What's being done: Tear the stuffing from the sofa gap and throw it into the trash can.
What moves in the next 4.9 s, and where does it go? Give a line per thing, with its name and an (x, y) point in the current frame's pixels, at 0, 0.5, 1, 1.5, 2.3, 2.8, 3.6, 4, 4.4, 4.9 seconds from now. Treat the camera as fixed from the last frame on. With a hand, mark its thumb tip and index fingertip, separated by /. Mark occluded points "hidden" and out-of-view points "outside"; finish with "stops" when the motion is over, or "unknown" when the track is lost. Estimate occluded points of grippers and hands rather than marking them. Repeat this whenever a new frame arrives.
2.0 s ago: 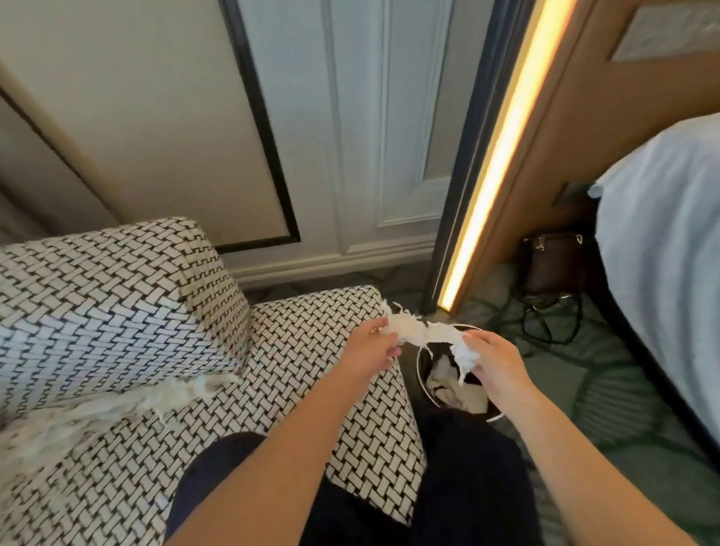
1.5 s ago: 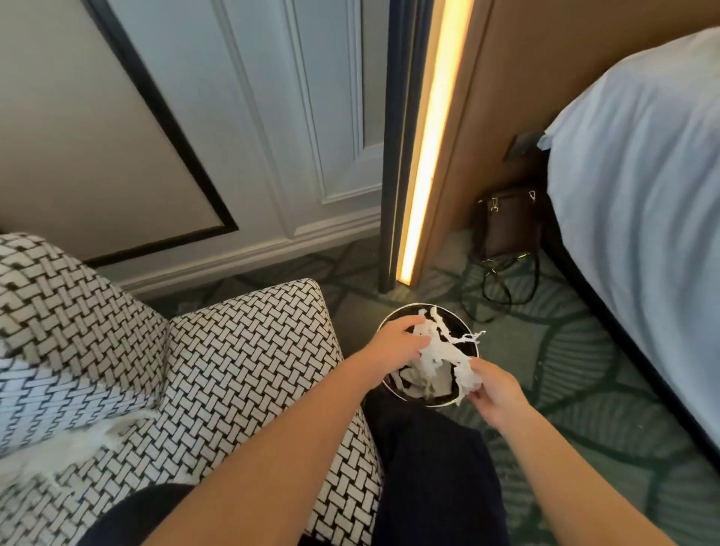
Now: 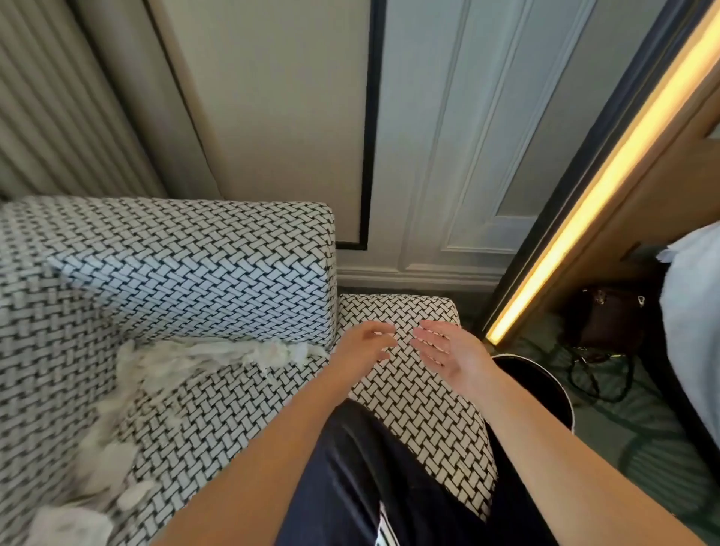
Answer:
white printed paper packet: (70, 527) (70, 527) outside (106, 533) (230, 445) (400, 340) (553, 386) hidden hidden hidden
small tan wrapper: hidden (100, 492) (100, 492) (100, 492) (132, 475) (344, 337) (526, 379) hidden hidden hidden
left hand: (397, 337)/(399, 329) (201, 406)/(207, 397) outside outside (111, 495)/(111, 451) (341, 346)/(346, 330) (539, 358)/(544, 345) (513, 351)/(520, 342) (437, 333)/(445, 322) (164, 413)/(179, 395)
right hand: (433, 324)/(419, 322) (238, 359)/(236, 359) outside (114, 522)/(108, 511) (229, 429)/(205, 428) (411, 339)/(401, 316) (577, 383)/(574, 370) (564, 365)/(555, 354) (503, 323)/(491, 315) (259, 366)/(251, 362)

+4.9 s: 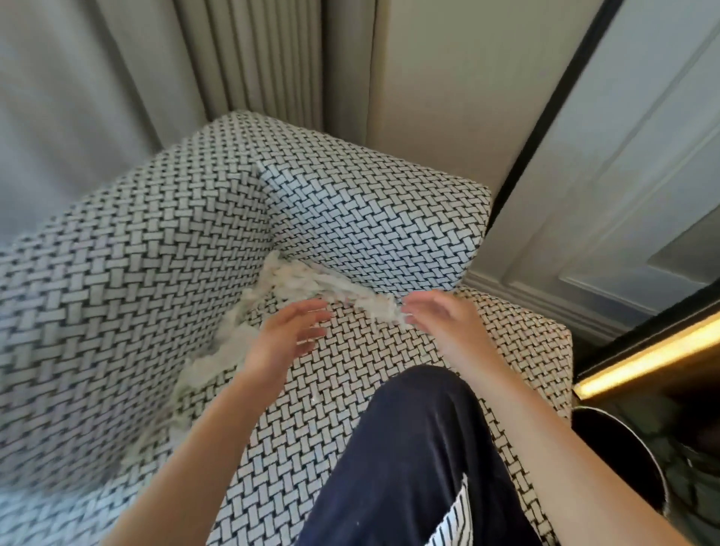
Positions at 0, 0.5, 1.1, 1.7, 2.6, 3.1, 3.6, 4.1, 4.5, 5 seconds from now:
narrow white tissue strip: hidden hidden (145, 450) (148, 426) (255, 398) (261, 406) (265, 395) (268, 392) (273, 383) (272, 381)
left hand: (315, 313)/(328, 304) (177, 407)/(181, 399) (160, 453)/(115, 451) (147, 432)/(155, 437) (265, 414)/(255, 401) (240, 414)/(229, 401) (177, 440)/(134, 436) (180, 437)/(144, 424) (206, 387)/(196, 363) (203, 381)/(173, 377)
right hand: (403, 307)/(396, 301) (253, 367)/(245, 356) (244, 405)/(233, 373) (266, 405)/(253, 386) (270, 398)/(260, 389) (265, 404)/(263, 397) (269, 396)/(267, 389) (272, 394)/(270, 384) (277, 383)/(273, 377) (276, 381)/(271, 375)

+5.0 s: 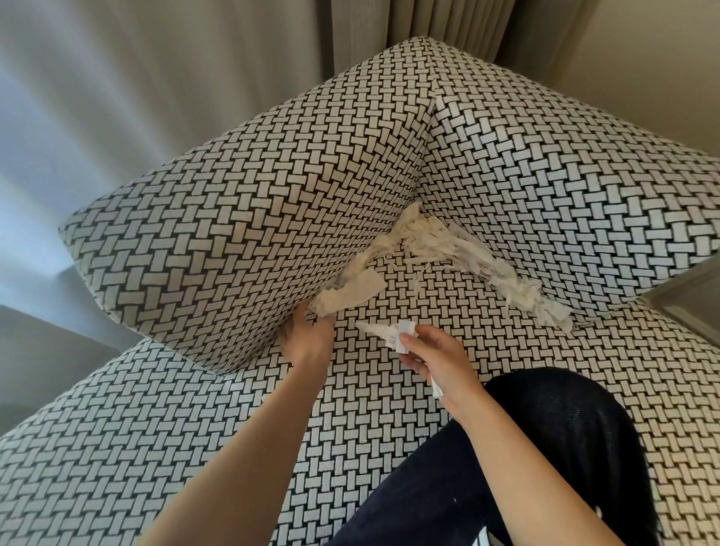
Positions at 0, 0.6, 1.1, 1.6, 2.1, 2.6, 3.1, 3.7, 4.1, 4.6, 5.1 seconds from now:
narrow white tissue strip: (396, 334) (394, 335) (404, 329) (409, 326) (415, 321) (423, 319) (440, 320) (443, 329) (541, 303) outside outside
flat white tissue piece: (356, 292) (356, 292) (356, 292) (361, 288) (362, 285) (376, 302) (381, 334) (385, 325) (457, 316) outside outside
left hand: (328, 312)/(301, 300) (329, 312)/(310, 293) (351, 280)/(328, 297) (339, 296)/(321, 291) (335, 290)/(331, 286) (358, 309)/(354, 301) (371, 362)/(356, 339) (389, 358)/(394, 337) (457, 302)/(459, 289) outside outside
right hand: (401, 336)/(396, 329) (397, 338)/(394, 331) (406, 331)/(404, 326) (410, 329)/(408, 323) (415, 325)/(412, 319) (423, 321)/(420, 314) (447, 318)/(436, 317) (452, 320)/(440, 322) (560, 294)/(532, 293) outside outside

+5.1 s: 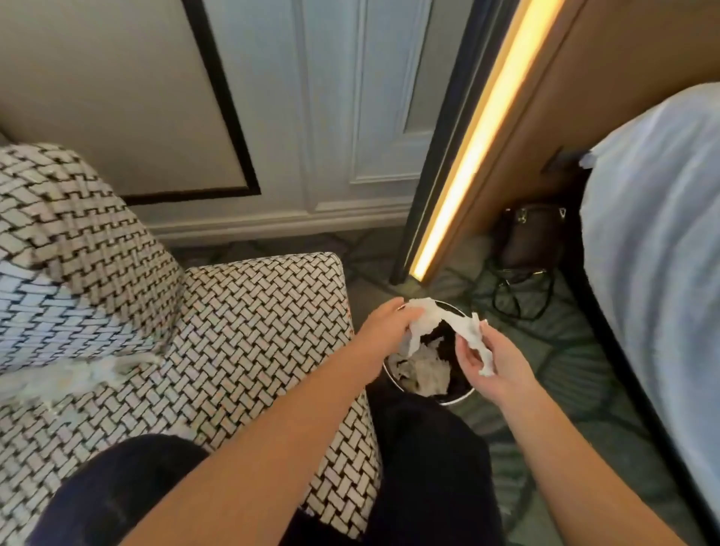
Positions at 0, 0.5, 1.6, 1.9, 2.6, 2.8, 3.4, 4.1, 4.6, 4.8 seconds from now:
narrow white tissue strip: (470, 333) (431, 356) hidden hidden hidden hidden hidden hidden hidden hidden
flat white tissue piece: (423, 319) (421, 366) hidden hidden hidden hidden hidden hidden hidden hidden
small white tissue wad: outside outside outside outside outside outside outside outside (342, 330) (434, 329)
thin white tissue shred: outside outside outside outside outside outside outside outside (79, 464) (284, 366)
left hand: (423, 309)/(410, 300) (413, 315)/(407, 309) outside outside outside outside outside outside (76, 428)/(64, 424) (277, 342)/(283, 332)
right hand: (478, 318)/(464, 321) (485, 330)/(462, 348) outside outside outside outside outside outside (337, 334)/(338, 315) (418, 334)/(420, 328)

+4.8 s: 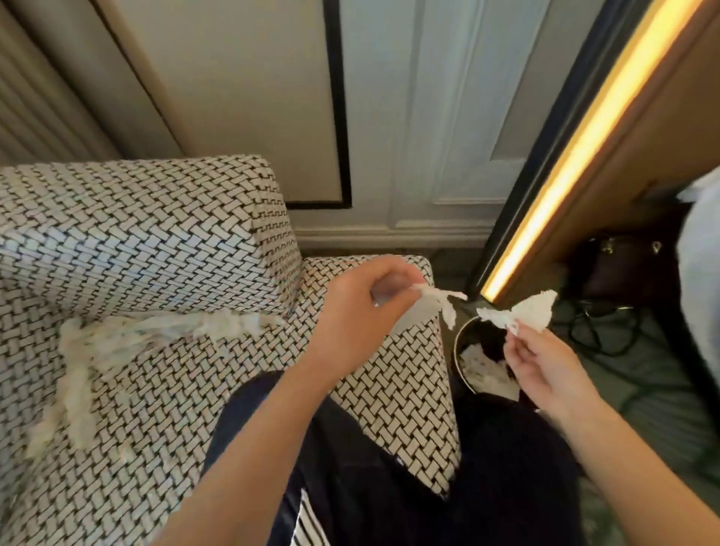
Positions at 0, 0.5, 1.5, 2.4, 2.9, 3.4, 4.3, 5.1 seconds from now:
small white tissue wad: (530, 312) (557, 340) (494, 368) hidden hidden hidden hidden hidden
thin white tissue shred: (428, 305) (523, 322) hidden hidden hidden hidden hidden hidden
long crumpled white tissue: hidden hidden hidden hidden (19, 441) (19, 441) (56, 418) (45, 418)
left hand: (421, 290)/(428, 282) (517, 314)/(520, 313) (453, 295)/(459, 286) (13, 427)/(36, 408) (7, 497)/outside (69, 438)/(41, 447) (86, 430)/(60, 428) (65, 430)/(64, 431)
right hand: (509, 321)/(512, 316) (540, 346)/(535, 345) (488, 296)/(479, 292) (93, 419)/(96, 412) (118, 462)/(96, 442) (115, 441)/(107, 441) (131, 401)/(124, 398) (141, 398)/(132, 395)

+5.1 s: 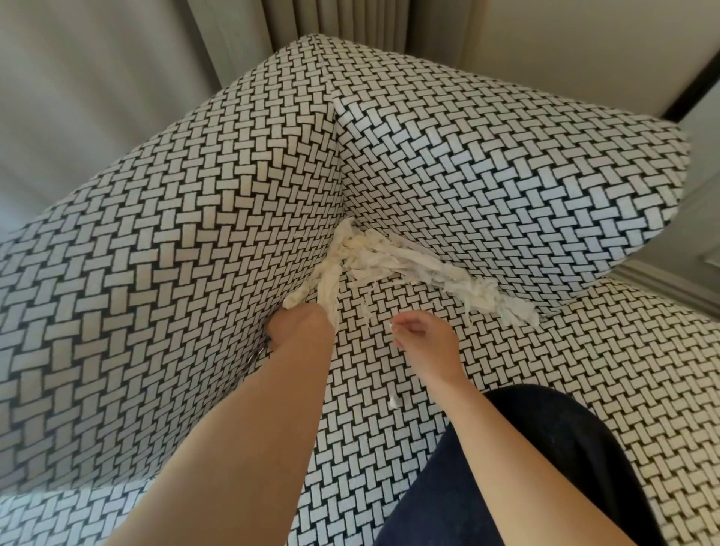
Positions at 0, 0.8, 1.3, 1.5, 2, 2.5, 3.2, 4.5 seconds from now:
long crumpled white tissue: (303, 294) (330, 322) (336, 378) (327, 385) (348, 403) (472, 373) outside outside
left hand: (306, 311)/(300, 310) (324, 330)/(330, 349) (316, 374)/(330, 379) (316, 393)/(311, 364) (328, 388)/(331, 389) (397, 325)/(411, 329) outside outside
right hand: (395, 326)/(389, 319) (397, 322)/(392, 316) (384, 334)/(378, 320) (361, 380)/(346, 351) (373, 395)/(360, 387) (509, 374)/(498, 354) outside outside

